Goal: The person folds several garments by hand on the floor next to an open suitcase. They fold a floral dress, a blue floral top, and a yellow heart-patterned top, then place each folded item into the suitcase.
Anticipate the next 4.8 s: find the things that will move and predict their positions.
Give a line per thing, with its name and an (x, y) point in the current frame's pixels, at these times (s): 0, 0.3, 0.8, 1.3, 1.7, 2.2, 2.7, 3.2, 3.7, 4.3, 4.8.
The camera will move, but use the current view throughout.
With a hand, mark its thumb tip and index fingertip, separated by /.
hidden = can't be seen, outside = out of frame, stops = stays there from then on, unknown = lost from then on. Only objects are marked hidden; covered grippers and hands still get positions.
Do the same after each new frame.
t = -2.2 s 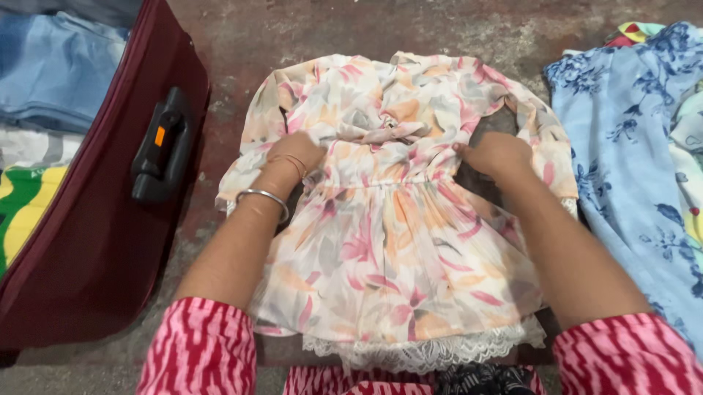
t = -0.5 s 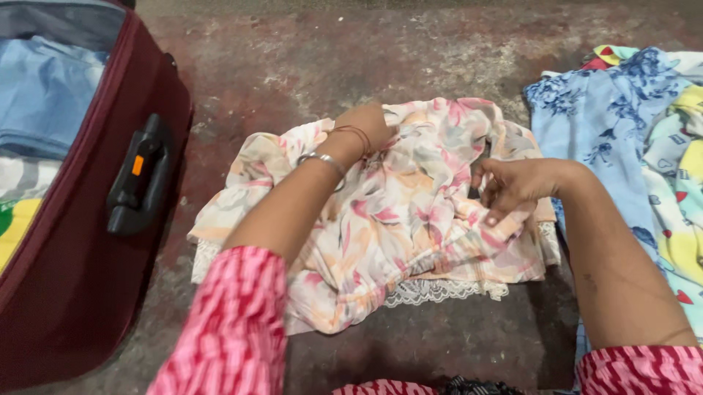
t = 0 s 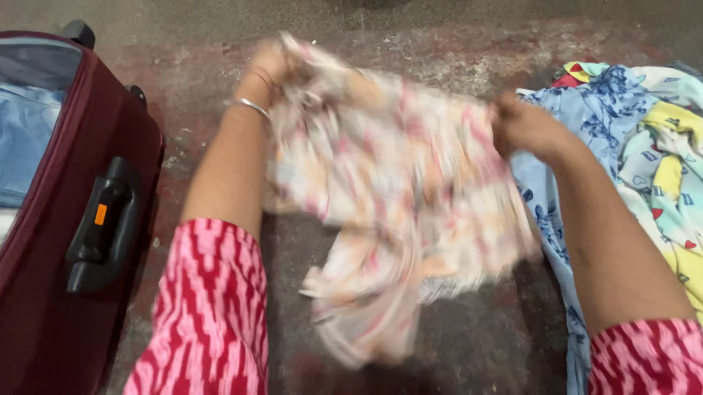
cream and pink floral dress: (401, 181) (267, 44) (353, 143) (342, 166) (339, 199) (323, 174) (323, 176) (325, 174) (328, 184) (334, 180) (335, 186)
right hand: (493, 125)/(489, 118) outside (445, 199)/(437, 180) (460, 218)/(450, 202) (494, 248)/(475, 228) (391, 145)/(385, 122) (312, 96)/(313, 80) (397, 105)/(411, 94) (448, 194)/(442, 189) (365, 168)/(380, 138) (372, 184)/(394, 155)

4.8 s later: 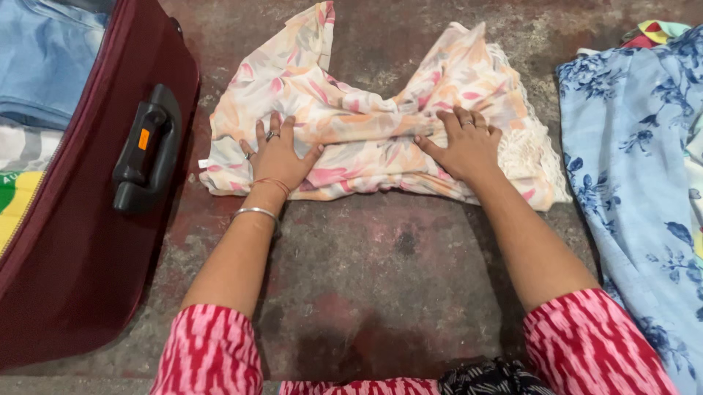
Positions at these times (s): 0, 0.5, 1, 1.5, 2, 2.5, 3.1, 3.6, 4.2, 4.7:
cream and pink floral dress: (379, 140) (388, 155) (386, 159) (394, 168) (395, 160) (391, 152) (392, 150) (401, 141) (384, 139) (399, 143)
left hand: (322, 151)/(292, 118) (317, 150)/(294, 137) (323, 116)/(334, 105) (304, 156)/(316, 148) (427, 171)/(435, 132) (431, 153)/(430, 117) (281, 143)/(275, 128) (268, 143)/(251, 120) (248, 128)/(239, 111) (258, 118)/(250, 121)
right hand: (418, 142)/(442, 114) (460, 114)/(473, 120) (458, 118)/(451, 91) (502, 178)/(510, 148) (441, 160)/(458, 135) (428, 142)/(446, 114) (430, 141)/(450, 117) (361, 93)/(389, 76) (258, 197)/(269, 165) (281, 203)/(267, 174)

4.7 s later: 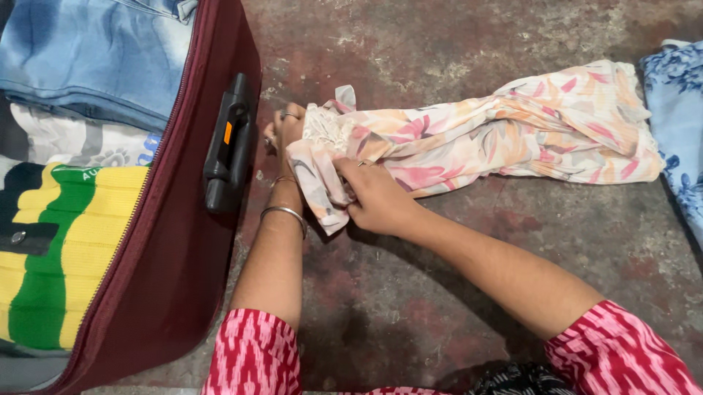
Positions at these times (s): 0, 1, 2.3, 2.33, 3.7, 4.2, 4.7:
cream and pink floral dress: (478, 139) (468, 134) (475, 146) (476, 146) (450, 137) (448, 137) (453, 135)
left hand: (319, 111)/(308, 114) (314, 128)/(308, 122) (375, 135)/(384, 110) (395, 137)/(406, 110) (545, 139)/(557, 100) stops
right hand: (351, 201)/(338, 170) (381, 159)/(398, 119) (568, 121)/(572, 112) (556, 124)/(557, 115) (559, 115)/(576, 96) (598, 120)/(651, 116) (615, 97)/(631, 79)

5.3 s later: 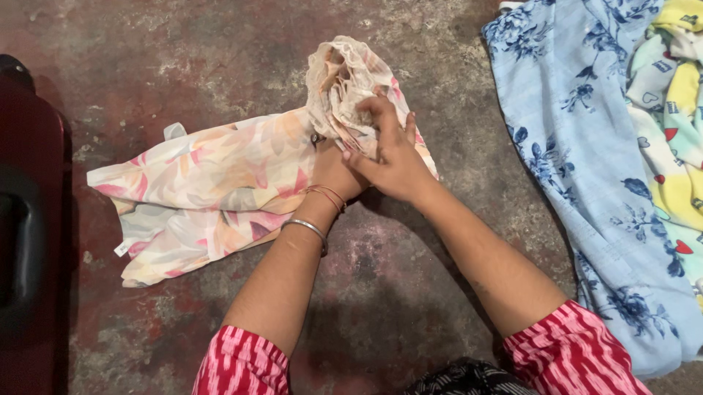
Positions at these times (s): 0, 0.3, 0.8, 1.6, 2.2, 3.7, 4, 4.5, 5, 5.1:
cream and pink floral dress: (286, 165) (283, 160) (280, 167) (293, 161) (386, 129) (356, 136) (398, 108) (379, 95) (376, 100) (382, 106)
left hand: (383, 155)/(377, 114) (335, 115)/(335, 102) (369, 119)/(367, 92) (360, 114)/(342, 87) (342, 100)/(352, 94) (363, 124)/(340, 81) (372, 116)/(368, 81) (344, 105)/(346, 94) (336, 116)/(320, 75) (341, 119)/(329, 80)
right hand: (351, 151)/(367, 103) (358, 139)/(387, 74) (357, 173)/(357, 113) (409, 123)/(406, 106) (479, 88)/(492, 61) (405, 125)/(410, 120) (454, 95)/(477, 77) (419, 95)/(428, 65) (413, 98)/(420, 93) (411, 104)/(400, 105)

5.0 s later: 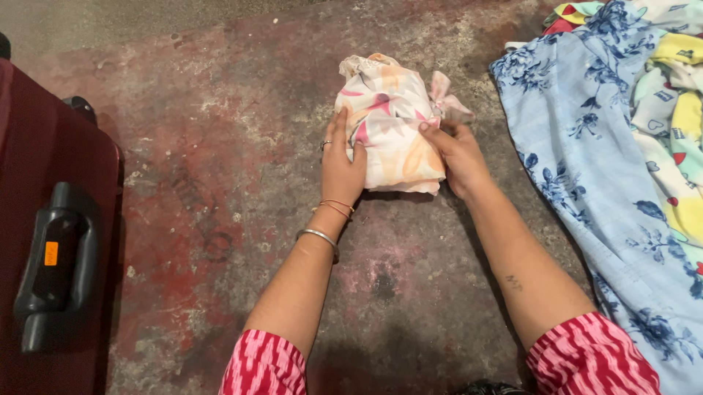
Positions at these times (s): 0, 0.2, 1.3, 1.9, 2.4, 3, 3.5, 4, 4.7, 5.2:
cream and pink floral dress: (393, 127) (398, 132) (402, 130) (397, 151) (383, 161) (326, 224) outside outside outside outside
left hand: (357, 142)/(343, 107) (361, 144)/(351, 111) (366, 143)/(350, 106) (347, 135)/(336, 146) (339, 150)/(328, 148) (284, 204)/(265, 205) outside unknown
right hand: (427, 125)/(433, 121) (425, 129)/(415, 132) (410, 156)/(417, 104) (425, 132)/(453, 122) (403, 146)/(448, 124) (358, 181)/(383, 158) outside outside outside outside

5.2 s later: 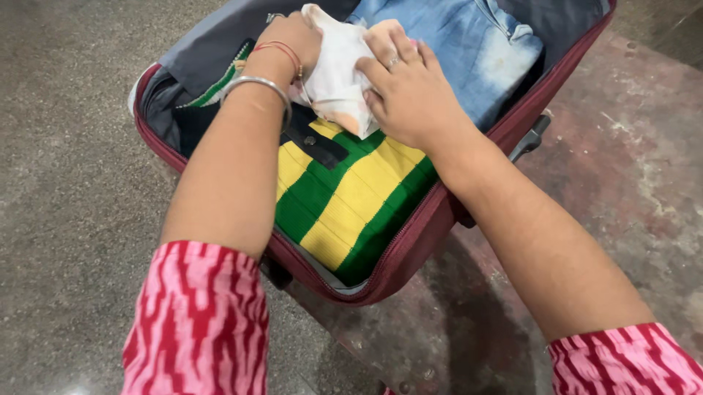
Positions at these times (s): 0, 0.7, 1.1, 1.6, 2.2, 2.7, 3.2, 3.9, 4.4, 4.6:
cream and pink floral dress: (343, 71) (362, 88) (351, 84) (360, 84) (521, 174) hidden hidden hidden hidden hidden
left hand: (324, 36)/(310, 30) (360, 142)/(354, 71) (361, 134)/(356, 85) (356, 122)/(356, 75) outside outside outside outside (687, 267)/(661, 258) (597, 235)/(616, 205)
right hand: (371, 90)/(362, 64) (378, 129)/(383, 102) (378, 131)/(383, 119) (522, 140)/(532, 111) outside outside outside outside outside outside

